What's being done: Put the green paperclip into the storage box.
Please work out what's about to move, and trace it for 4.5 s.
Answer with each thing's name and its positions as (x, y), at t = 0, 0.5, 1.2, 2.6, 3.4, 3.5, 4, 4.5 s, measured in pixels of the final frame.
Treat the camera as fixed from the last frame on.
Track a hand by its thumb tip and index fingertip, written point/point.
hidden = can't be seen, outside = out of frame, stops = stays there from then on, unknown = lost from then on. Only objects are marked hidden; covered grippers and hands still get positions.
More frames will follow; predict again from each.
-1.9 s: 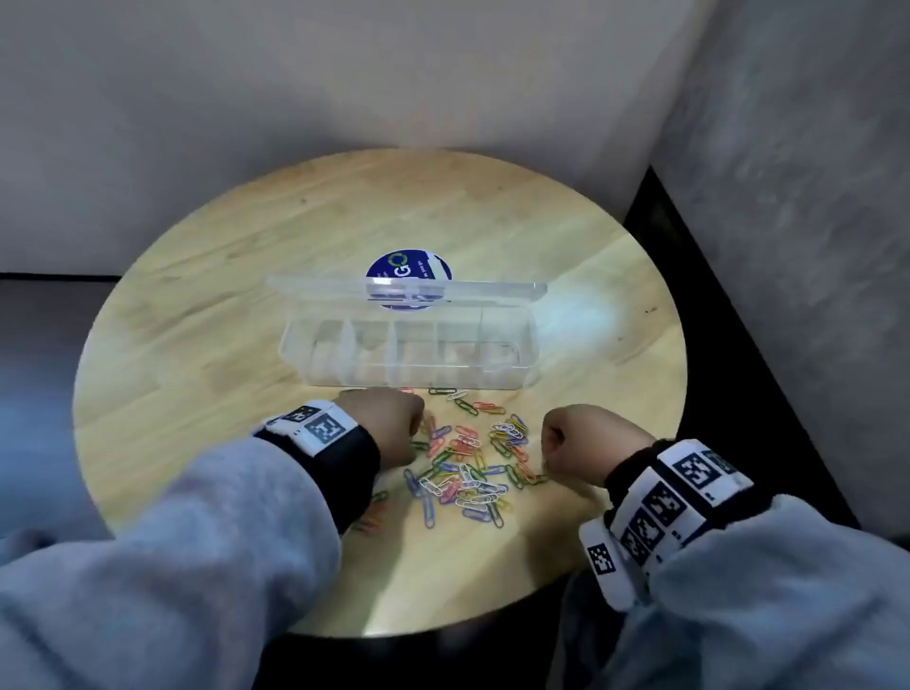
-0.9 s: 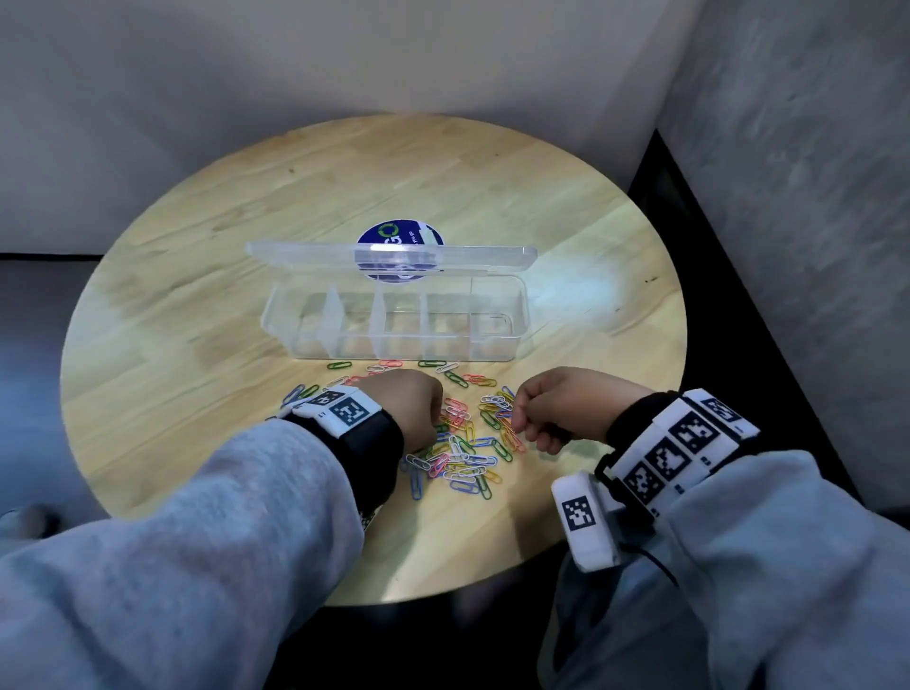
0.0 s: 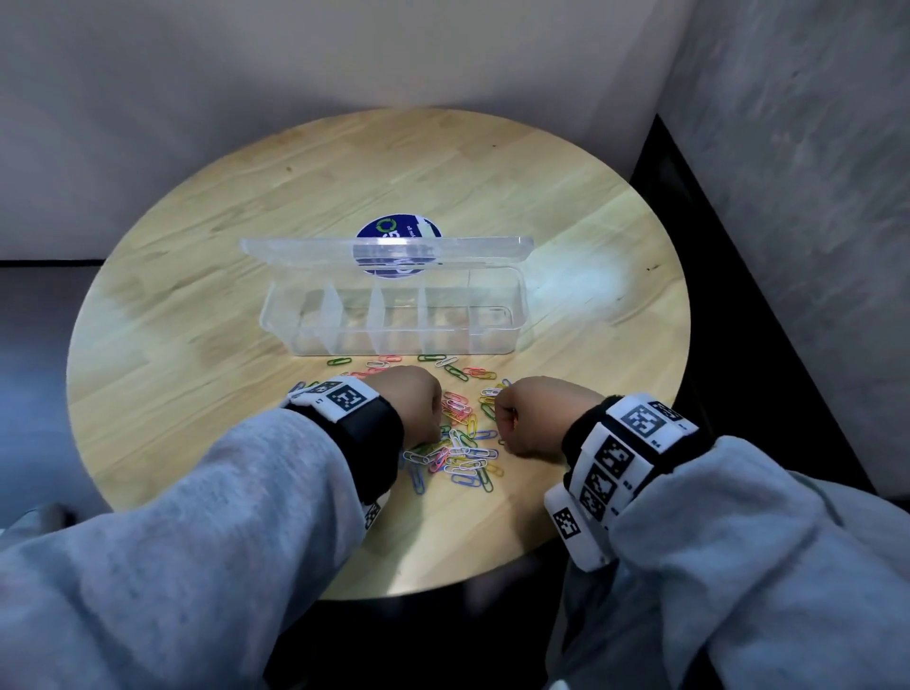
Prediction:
bunch of green paperclips: hidden hidden hidden hidden (571, 384) (562, 387) (551, 394) (542, 379)
left hand: (432, 422)/(439, 421) (428, 413)/(421, 399) (389, 393)/(406, 394) (431, 403)/(435, 391) (459, 424)/(470, 420) (463, 424)/(473, 420) (460, 430)/(469, 426) (466, 425)/(471, 419)
right hand: (512, 431)/(508, 437) (516, 406)/(500, 396) (494, 411)/(485, 406) (475, 476)/(491, 455) (529, 382)/(521, 376) (522, 386)/(513, 384) (515, 392)/(509, 394) (525, 371)/(513, 370)

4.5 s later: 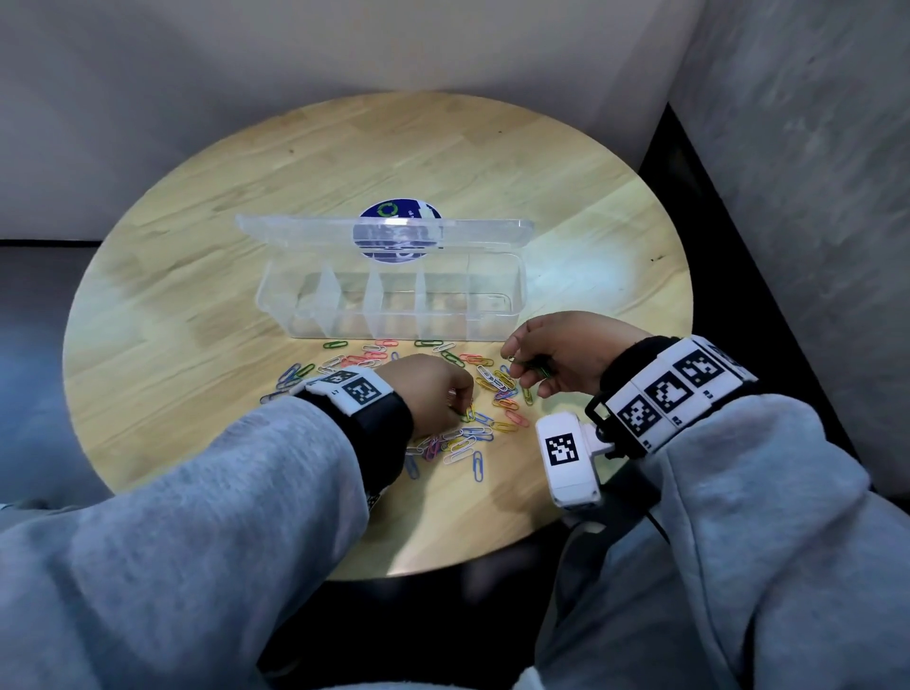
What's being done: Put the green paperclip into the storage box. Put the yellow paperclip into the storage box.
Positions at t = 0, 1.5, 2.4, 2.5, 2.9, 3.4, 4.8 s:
bunch of green paperclips: hidden (363, 358) hidden hidden hidden (418, 316) (483, 303)
bunch of green paperclips: (539, 366) hidden hidden hidden hidden (530, 301) (501, 302)
left hand: (461, 411)/(466, 406) (381, 346)/(390, 331) (407, 402)/(396, 394) (406, 400)/(397, 398) (402, 399)/(401, 403) (444, 295)/(438, 291) (443, 394)/(455, 384)
right hand: (522, 358)/(510, 356) (466, 367)/(452, 364) (493, 385)/(484, 390) (484, 382)/(486, 383) (465, 376)/(475, 369) (502, 288)/(488, 283) (522, 369)/(510, 364)

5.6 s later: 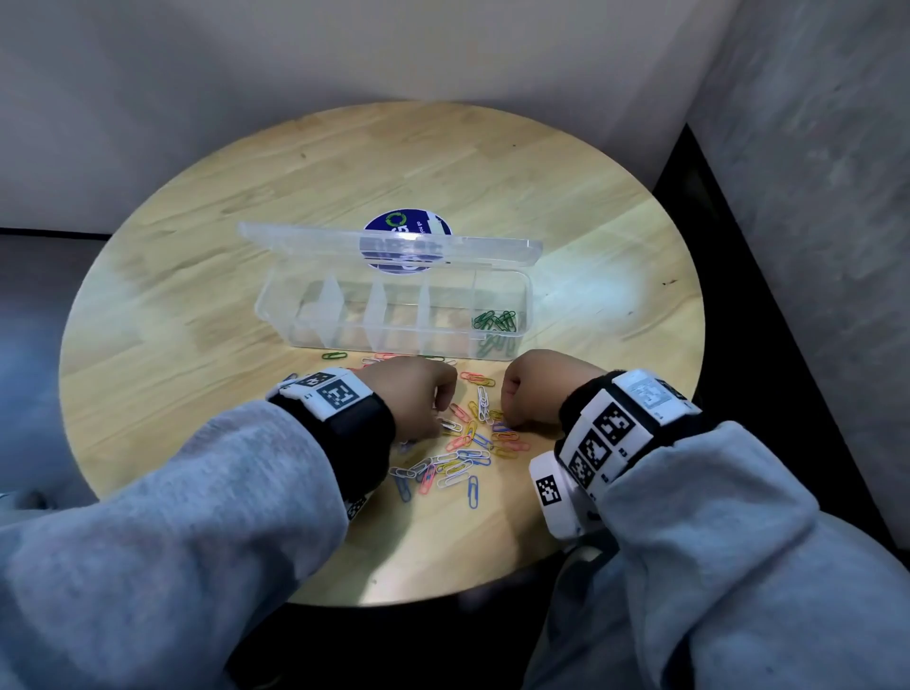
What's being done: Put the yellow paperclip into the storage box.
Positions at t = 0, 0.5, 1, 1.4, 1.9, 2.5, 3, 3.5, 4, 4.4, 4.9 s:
bunch of yellow paperclips: hidden hidden hidden hidden (445, 393) hidden hidden hidden hidden hidden (421, 394)
left hand: (435, 422)/(439, 409) (444, 424)/(452, 406) (448, 416)/(445, 405) (449, 412)/(445, 398) (466, 374)/(479, 382) (469, 401)/(480, 393) (467, 407)/(473, 393) (479, 434)/(479, 411) (474, 433)/(469, 423) (467, 425)/(462, 416) (439, 387)/(471, 375)
right hand: (515, 416)/(514, 417) (526, 396)/(512, 406) (509, 407)/(502, 407) (524, 369)/(499, 378) (520, 418)/(550, 411) (513, 426)/(529, 418) (529, 419)/(530, 416) (530, 393)/(517, 408) (503, 406)/(502, 398) (511, 417)/(513, 416) (509, 401)/(498, 410)

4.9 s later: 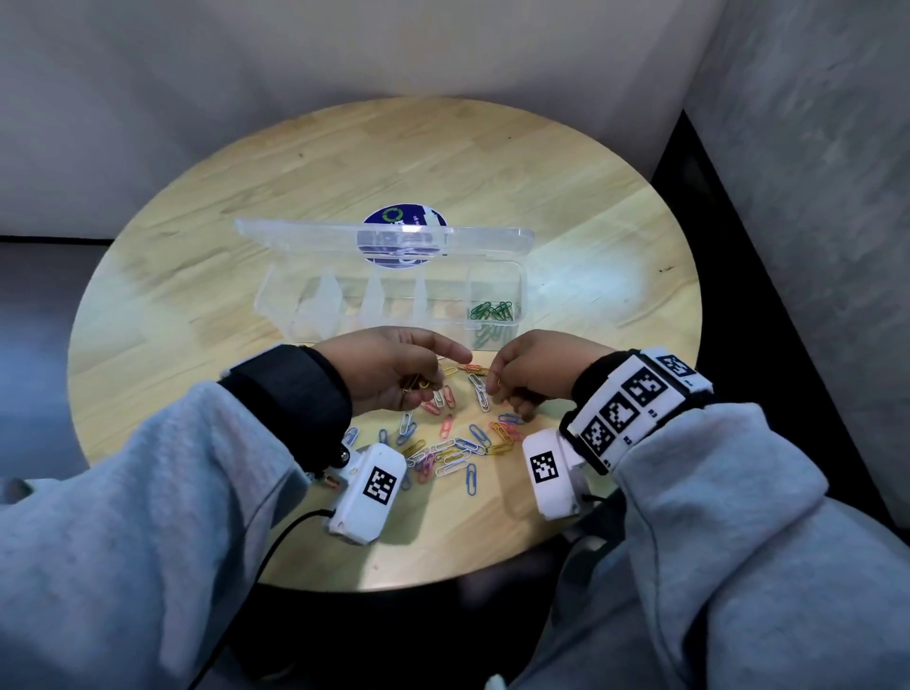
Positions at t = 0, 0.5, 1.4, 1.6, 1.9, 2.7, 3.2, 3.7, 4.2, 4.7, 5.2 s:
bunch of yellow paperclips: (417, 383) hidden hidden hidden hidden hidden hidden hidden (383, 358) (374, 337) (410, 292)
bunch of yellow paperclips: hidden hidden hidden hidden hidden hidden hidden hidden (489, 377) (483, 339) (461, 288)
left hand: (435, 377)/(466, 363) (454, 387)/(442, 387) (407, 446)/(411, 450) (412, 450)/(415, 452) (418, 404)/(419, 399) (459, 437)/(448, 431) (439, 461)/(446, 460) (435, 417)/(425, 404) (406, 343)/(397, 330) (382, 289)/(408, 308) (413, 234)/(435, 266)
right hand: (505, 389)/(494, 398) (492, 421)/(517, 411) (500, 430)/(502, 429) (497, 436)/(499, 434) (490, 445)/(494, 439) (491, 396)/(497, 382) (480, 369)/(507, 382) (503, 380)/(483, 376) (473, 365)/(482, 370) (484, 333)/(454, 328) (462, 291)/(456, 268)

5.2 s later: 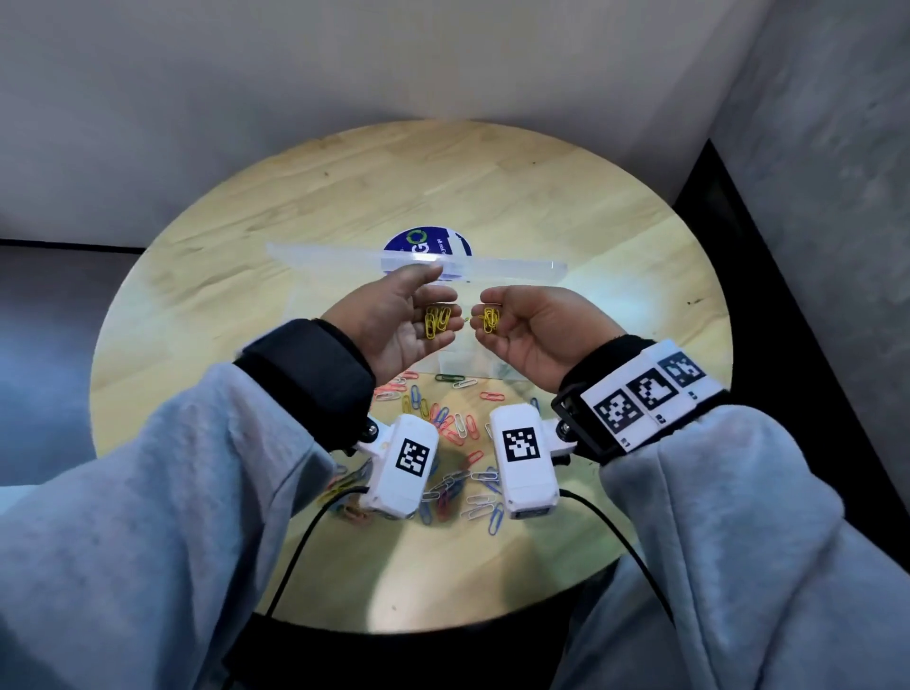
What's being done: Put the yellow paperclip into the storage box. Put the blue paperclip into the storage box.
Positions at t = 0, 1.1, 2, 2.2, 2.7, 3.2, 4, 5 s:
bunch of yellow paperclips: (437, 320) (460, 332) stops
bunch of yellow paperclips: (491, 320) (479, 334) stops
left hand: (445, 265)/(465, 297) (472, 474)/(483, 453) (480, 475)/(488, 461) (479, 478)/(479, 468) (491, 480)/(503, 459) (490, 474)/(493, 464) (471, 472)/(476, 467) (394, 441)/(393, 451)
right hand: (492, 323)/(488, 300) (546, 420)/(543, 407) (543, 408)/(542, 402) (535, 412)/(532, 409) (558, 436)/(540, 443) (536, 451)/(526, 443) (532, 473)/(513, 484) (509, 498)/(508, 498)

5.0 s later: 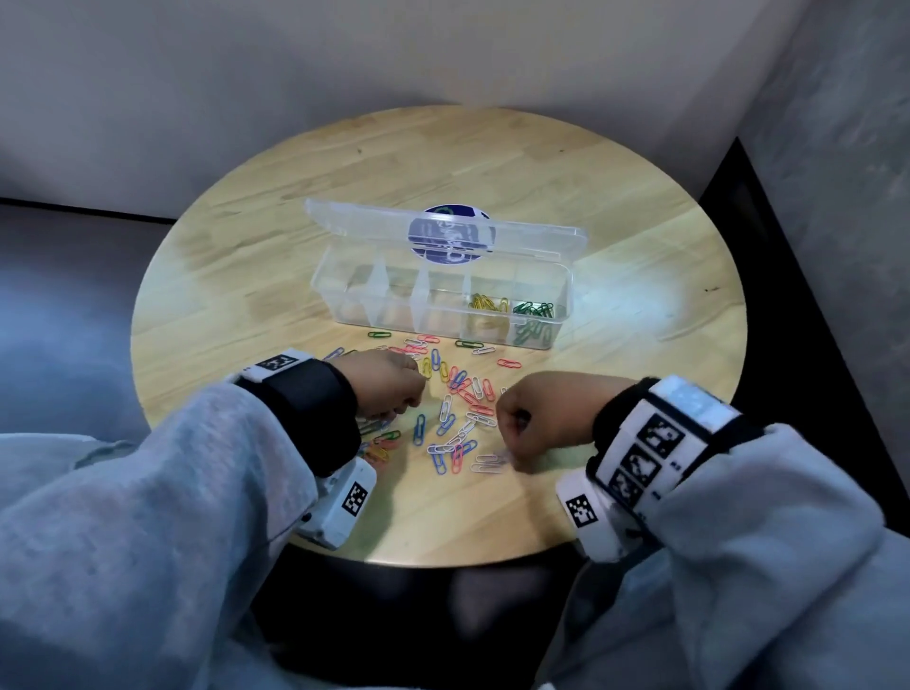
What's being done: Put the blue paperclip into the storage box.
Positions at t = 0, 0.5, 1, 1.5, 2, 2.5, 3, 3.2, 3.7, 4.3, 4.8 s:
bunch of blue paperclips: hidden hidden hidden (399, 387) hidden hidden hidden hidden (378, 387) (387, 346) (413, 284)
bunch of blue paperclips: hidden hidden hidden hidden hidden (527, 401) hidden hidden hidden (497, 348) (463, 283)
left hand: (414, 395)/(414, 401) (435, 433)/(411, 424) (432, 439)/(421, 434) (415, 375)/(412, 360) (434, 402)/(447, 403) (454, 432)/(449, 419) (402, 399)/(392, 388) (386, 382)/(381, 379) (394, 377)/(398, 367) (398, 324)/(416, 326) (416, 231)/(431, 262)
right hand: (521, 452)/(520, 450) (489, 408)/(482, 417) (477, 442)/(470, 444) (492, 447)/(483, 447) (507, 389)/(483, 382) (478, 388)/(494, 388) (432, 449)/(439, 437) (447, 450)/(443, 447) (443, 430)/(451, 431) (479, 329)/(467, 332) (468, 282)/(457, 259)

